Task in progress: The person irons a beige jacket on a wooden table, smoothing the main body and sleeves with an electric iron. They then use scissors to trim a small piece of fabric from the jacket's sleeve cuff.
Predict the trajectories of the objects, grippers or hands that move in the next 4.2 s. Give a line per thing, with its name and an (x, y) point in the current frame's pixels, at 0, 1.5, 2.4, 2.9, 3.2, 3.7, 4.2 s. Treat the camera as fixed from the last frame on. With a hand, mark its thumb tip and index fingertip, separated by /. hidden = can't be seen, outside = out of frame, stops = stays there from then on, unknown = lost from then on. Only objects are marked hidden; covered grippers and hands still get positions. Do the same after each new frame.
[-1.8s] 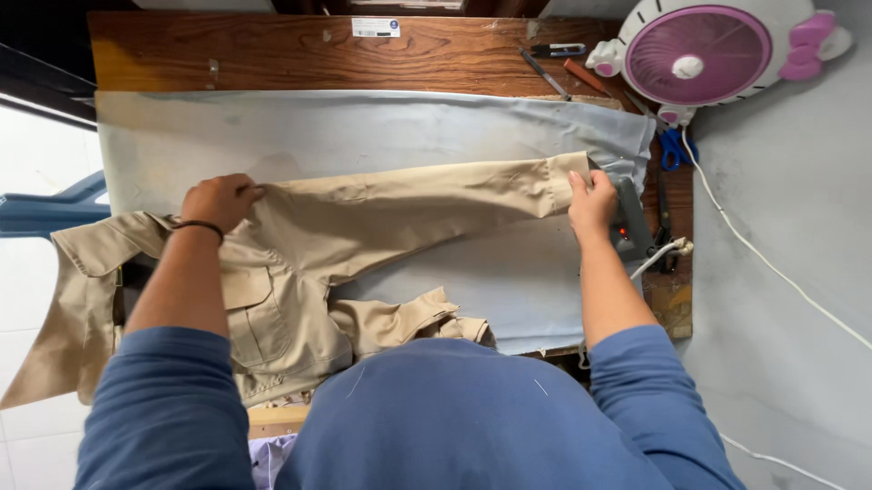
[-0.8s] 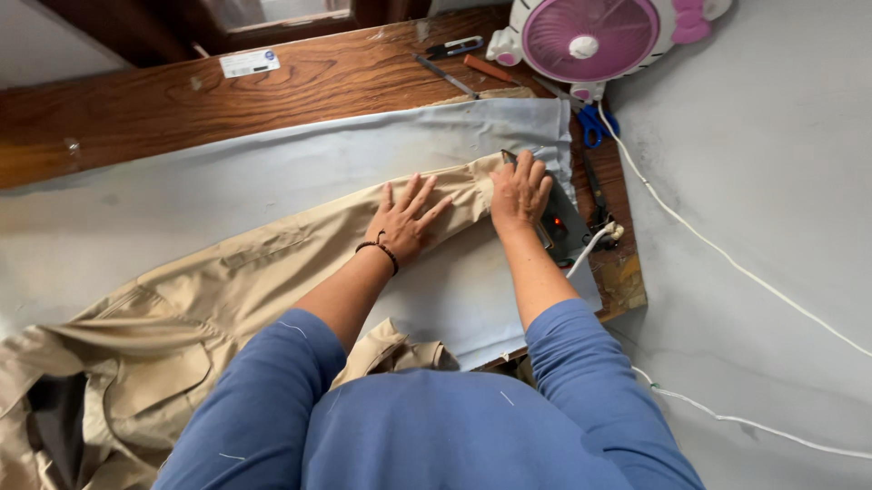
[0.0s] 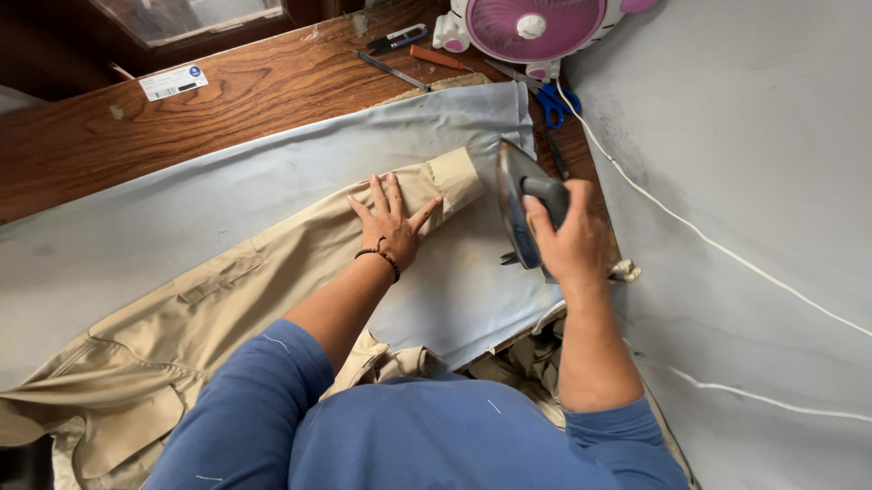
grey electric iron: (529, 204) (447, 176) (459, 198) (460, 182) (409, 201) (349, 210) (334, 243)
left hand: (421, 238)/(436, 197) (267, 418)/(250, 378) (322, 342)/(318, 333) (298, 274)/(276, 236) (299, 271)/(277, 233) (282, 338)/(255, 301) (281, 392)/(241, 363)
right hand: (530, 202)/(563, 189) (434, 155)/(459, 134) (448, 166)/(475, 152) (457, 154)/(489, 147) (398, 188)/(429, 181) (339, 192)/(367, 178) (315, 226)/(344, 207)

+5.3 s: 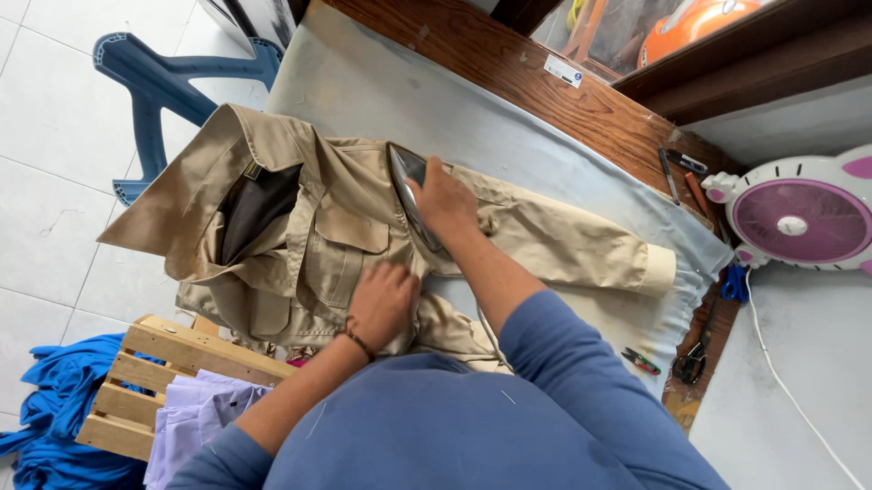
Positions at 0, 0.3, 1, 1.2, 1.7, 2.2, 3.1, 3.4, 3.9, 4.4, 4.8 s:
grey electric iron: (414, 195) (423, 226) (487, 234) (489, 218) (497, 206) (530, 254) (621, 249) (638, 261) (641, 257) (613, 275) (555, 246)
left hand: (414, 293)/(415, 283) (369, 279)/(366, 256) (377, 278)/(376, 256) (415, 266)/(423, 234) (416, 241)/(420, 211) (430, 256)/(437, 176) (433, 259)/(441, 175) (432, 262)/(441, 179) (446, 320)/(451, 299) (380, 382)/(401, 370) (323, 451)/(319, 429)
right hand: (408, 179)/(432, 167) (419, 223)/(447, 206) (481, 221)/(509, 219) (484, 206)/(510, 206) (477, 199)/(504, 196) (506, 246)/(527, 250) (603, 233)/(631, 242) (619, 241)/(639, 254) (632, 231)/(649, 241) (590, 241)/(610, 241) (529, 197)/(550, 198)

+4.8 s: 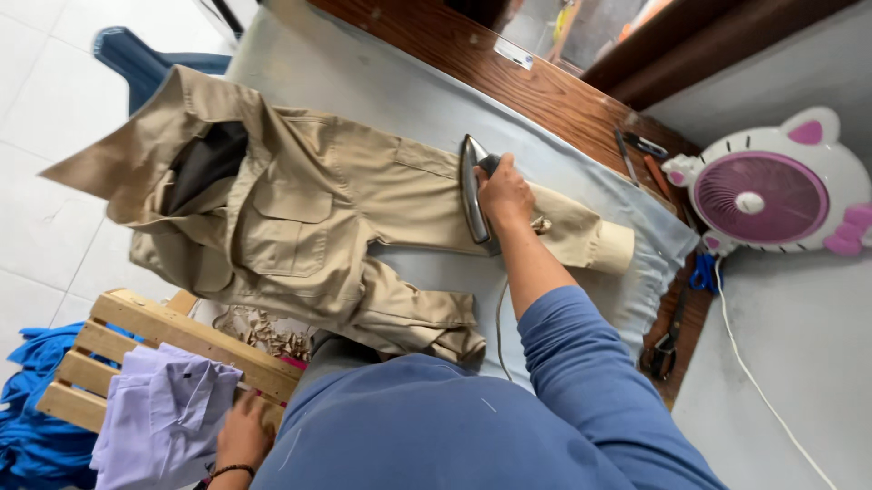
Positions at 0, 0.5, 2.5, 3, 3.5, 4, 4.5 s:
beige jacket: (320, 218) (320, 218) (412, 219) (466, 94) (395, 4) (345, 150) (344, 157)
grey electric iron: (478, 193) (443, 215) (599, 335) stops
left hand: (271, 424)/(271, 403) (237, 361)/(247, 349) (367, 83)/(379, 60) unknown
right hand: (480, 169)/(502, 172) (433, 195)/(461, 197) (397, 308)/(413, 284) (592, 275)/(630, 197) outside (540, 205)/(521, 194) (479, 195)/(485, 188)

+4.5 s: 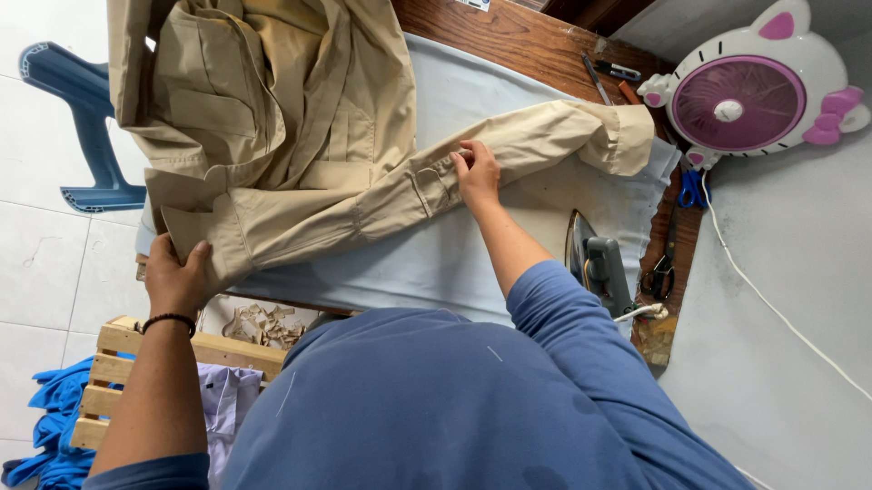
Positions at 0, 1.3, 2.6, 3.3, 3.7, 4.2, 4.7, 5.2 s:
beige jacket: (307, 143) (305, 148) (304, 151) (339, 152) (326, 160) (313, 149) (302, 160) (304, 151)
small red and green thread snips: hidden hidden hidden hidden hidden (713, 346) (405, 258) (412, 267)
left hand: (202, 246)/(184, 240) (203, 242)/(190, 241) (198, 229)/(165, 209) (360, 248)/(365, 244) (357, 247)/(362, 242) (360, 231)/(360, 235) (341, 222)/(337, 224) (372, 233)/(362, 236)
right hand: (453, 155)/(458, 147) (381, 217)/(381, 213) (405, 255)/(411, 258) (662, 320)/(663, 321) (628, 311)/(637, 299) (705, 343)/(712, 349) (397, 262)/(404, 255) (402, 266)/(410, 266)

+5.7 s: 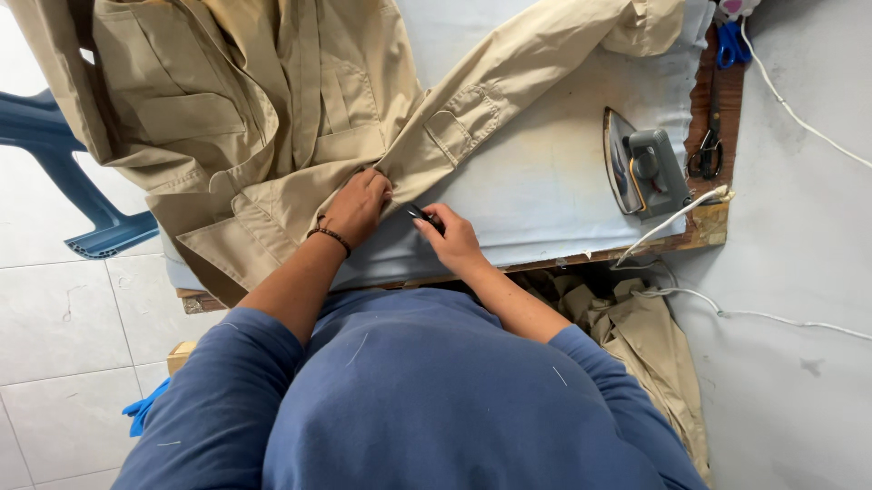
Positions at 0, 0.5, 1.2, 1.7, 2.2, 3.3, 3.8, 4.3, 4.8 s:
beige jacket: (300, 136) (301, 129) (294, 103) (320, 94) (310, 122) (310, 179) (313, 192) stops
small red and green thread snips: (426, 218) (401, 202) (567, 107) (681, 42) (581, 166) (515, 197) (548, 226) (541, 226) (552, 226)
left hand: (394, 193)/(382, 195) (393, 192)/(384, 195) (356, 227)/(349, 197) (331, 221)/(336, 213) (305, 242)/(301, 230) (489, 228)/(493, 225) (492, 236)/(483, 221) (511, 237)/(495, 225) (515, 236)/(506, 226)
right hand: (418, 220)/(424, 215) (397, 205)/(408, 201) (656, 152)/(683, 140) (671, 35)/(683, 26) (561, 172)/(565, 169) (495, 214)/(496, 214) (542, 233)/(532, 215) (537, 233)/(534, 223) (535, 248)/(531, 216)

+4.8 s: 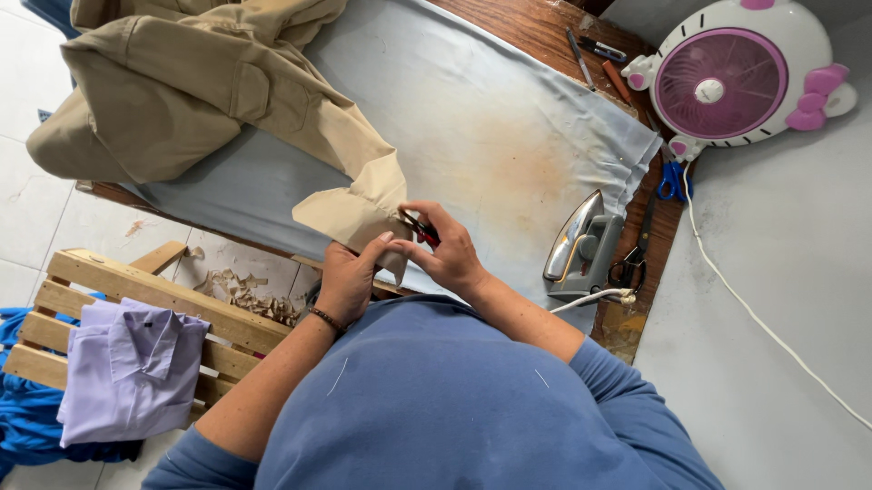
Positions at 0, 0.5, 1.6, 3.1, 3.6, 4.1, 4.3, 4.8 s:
beige jacket: (204, 88) (205, 84) (212, 79) (234, 81) (249, 68) (221, 45) (194, 35) (172, 22)
small red and green thread snips: (420, 229) (469, 214) (430, 224) (538, 228) (530, 240) (521, 255) (521, 255) hidden
left hand: (389, 230)/(387, 221) (382, 229)/(381, 218) (403, 244)/(398, 225) (333, 214)/(333, 199) (154, 133)/(112, 124) (61, 88)/(66, 20) (312, 152)/(323, 69) (404, 102)/(388, 32)
right hand: (394, 239)/(405, 212) (445, 215)/(451, 226) (402, 235)/(410, 209) (521, 227)/(535, 217) (527, 224)/(548, 213) (564, 178)/(580, 164) (503, 156)/(531, 122) (483, 72)/(515, 49)

